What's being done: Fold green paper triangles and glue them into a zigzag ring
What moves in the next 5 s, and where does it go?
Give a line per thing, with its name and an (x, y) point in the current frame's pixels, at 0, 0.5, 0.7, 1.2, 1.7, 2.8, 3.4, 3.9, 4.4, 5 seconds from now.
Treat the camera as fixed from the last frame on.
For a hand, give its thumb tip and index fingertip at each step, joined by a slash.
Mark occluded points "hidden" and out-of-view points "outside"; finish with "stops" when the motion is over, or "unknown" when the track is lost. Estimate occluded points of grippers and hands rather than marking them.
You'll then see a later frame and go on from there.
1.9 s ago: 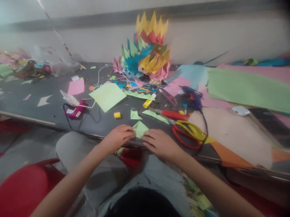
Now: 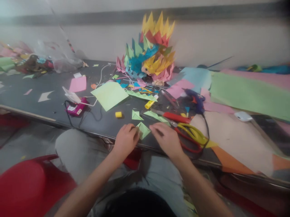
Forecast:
small green folded paper triangle: (143, 130) (142, 131) (143, 130) (142, 130) (141, 131) (140, 135) (140, 135) (142, 136) stops
left hand: (138, 132)/(139, 131) (137, 127)/(139, 126) (138, 128)/(141, 127) (135, 128)/(137, 130) (137, 129)/(136, 129) (132, 135)/(137, 134) (132, 138)/(137, 136) (136, 157)/(141, 138) (134, 156)/(142, 140) (138, 139)/(140, 138)
right hand: (151, 128)/(148, 130) (145, 127)/(144, 126) (146, 125)/(142, 124) (146, 129)/(147, 133) (145, 132)/(146, 130) (150, 138)/(141, 136) (148, 140)/(139, 139) (152, 142)/(142, 140) (154, 142)/(146, 139) (145, 139)/(144, 139)

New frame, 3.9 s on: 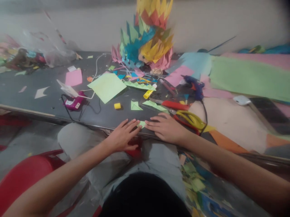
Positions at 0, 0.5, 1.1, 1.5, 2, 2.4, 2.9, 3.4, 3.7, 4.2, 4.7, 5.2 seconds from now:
small green folded paper triangle: (142, 124) (143, 124) (142, 126) (142, 126) (142, 126) (142, 126) (146, 131) (138, 106) (144, 111) (141, 108) (141, 109) (138, 109)
left hand: (137, 145)/(141, 127) (135, 143)/(142, 129) (139, 128)/(140, 127) (137, 126)/(137, 126) (138, 125)/(137, 126) (138, 124)/(137, 122) (143, 137)/(146, 128) (132, 107)/(137, 106) (138, 113)/(144, 110) (139, 112)/(141, 112) (141, 113)/(141, 112) (142, 90)/(147, 86)
right hand: (152, 130)/(143, 128) (154, 130)/(146, 127) (145, 127)/(144, 128) (144, 124)/(145, 127) (143, 124)/(145, 127) (144, 122)/(146, 124) (149, 123)/(148, 125) (168, 127)/(166, 127) (167, 125)/(165, 125) (164, 127)/(162, 129) (164, 129)/(162, 131) (165, 130)/(163, 131)

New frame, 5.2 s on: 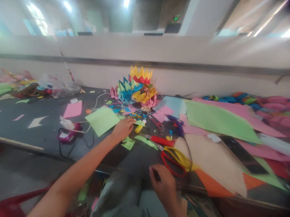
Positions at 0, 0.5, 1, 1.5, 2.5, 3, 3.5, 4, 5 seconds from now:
green zigzag paper strip: (134, 121) (133, 93) (70, 33) (104, 141) (106, 145) (103, 157) (102, 158) (105, 148) (107, 142)
yellow glue stick: (140, 128) (140, 128) (140, 128) (138, 129) (148, 146) (152, 145) (151, 145) (151, 145) (140, 147)
left hand: (132, 126)/(136, 123) (135, 97)/(138, 95) (61, 48)/(80, 32) (124, 161)/(130, 151) (136, 169)/(136, 158) (143, 176)/(137, 158) (140, 176)/(136, 157) (141, 175)/(137, 156) (138, 175)/(135, 158)
right hand: (151, 170)/(150, 171) (151, 169)/(150, 171) (149, 169)/(149, 170) (144, 126)/(137, 126) (144, 149)/(145, 144) (148, 148)/(149, 143) (147, 148)/(149, 144) (147, 148)/(149, 143) (137, 154)/(138, 146)

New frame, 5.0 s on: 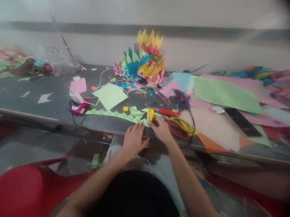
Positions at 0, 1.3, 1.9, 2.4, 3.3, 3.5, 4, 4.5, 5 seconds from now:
yellow glue stick: (150, 116) (149, 116) (151, 116) (164, 114) (149, 116) (151, 116) (153, 115) (154, 115) (151, 115)
left hand: (148, 138)/(145, 126) (148, 138)/(145, 126) (148, 138)/(145, 124) (138, 134)/(144, 133) (144, 122)/(145, 121) stops
right hand: (148, 121)/(148, 116) (147, 121)/(147, 117) (150, 120)/(150, 117) (160, 116)/(159, 112) (148, 121)/(146, 115) (151, 120)/(149, 114) (149, 120)/(148, 117) (152, 120)/(152, 115) (149, 120)/(148, 115)

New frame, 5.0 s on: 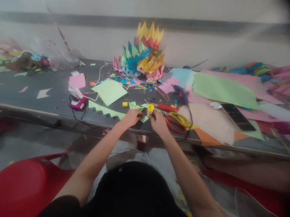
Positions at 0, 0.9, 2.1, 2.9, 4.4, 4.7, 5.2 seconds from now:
small green folded paper triangle: (138, 110) (138, 110) (138, 110) (159, 110) (152, 124) stops
green zigzag paper strip: (116, 114) (114, 109) (110, 117) (109, 117) (110, 120) stops
yellow glue stick: (150, 110) (182, 104) (154, 90) stops
left hand: (143, 117)/(145, 116) (137, 116)/(138, 116) (140, 124)/(141, 124) (140, 124)/(140, 124) (141, 123)/(141, 124) (142, 124)/(143, 125) (143, 125)/(143, 126)
right hand: (148, 115)/(148, 110) (177, 103)/(185, 104) (154, 89)/(160, 84) (155, 114)/(156, 111) (156, 124)/(156, 124) stops

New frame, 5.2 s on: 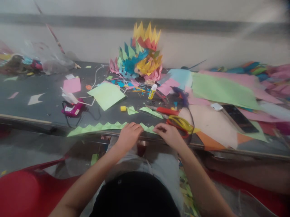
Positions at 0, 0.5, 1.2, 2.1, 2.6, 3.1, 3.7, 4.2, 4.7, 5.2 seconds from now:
small green folded paper triangle: (151, 130) (150, 129) (146, 129) (144, 128) (144, 127) (150, 127) (151, 128) (151, 130) (149, 129) (152, 130)
left hand: (142, 131)/(142, 131) (141, 130)/(142, 133) (141, 131)/(142, 133) (143, 136)/(144, 132) (146, 137)/(146, 133) (147, 139)/(148, 131) (147, 140)/(149, 133) stops
right hand: (154, 129)/(155, 131) (152, 129)/(152, 131) (148, 128)/(148, 130) (148, 127)/(148, 129) (148, 128)/(148, 129) (151, 129)/(148, 128) (152, 138)/(150, 130) (153, 138)/(150, 131) (151, 128)/(149, 125) (155, 125)/(154, 123)

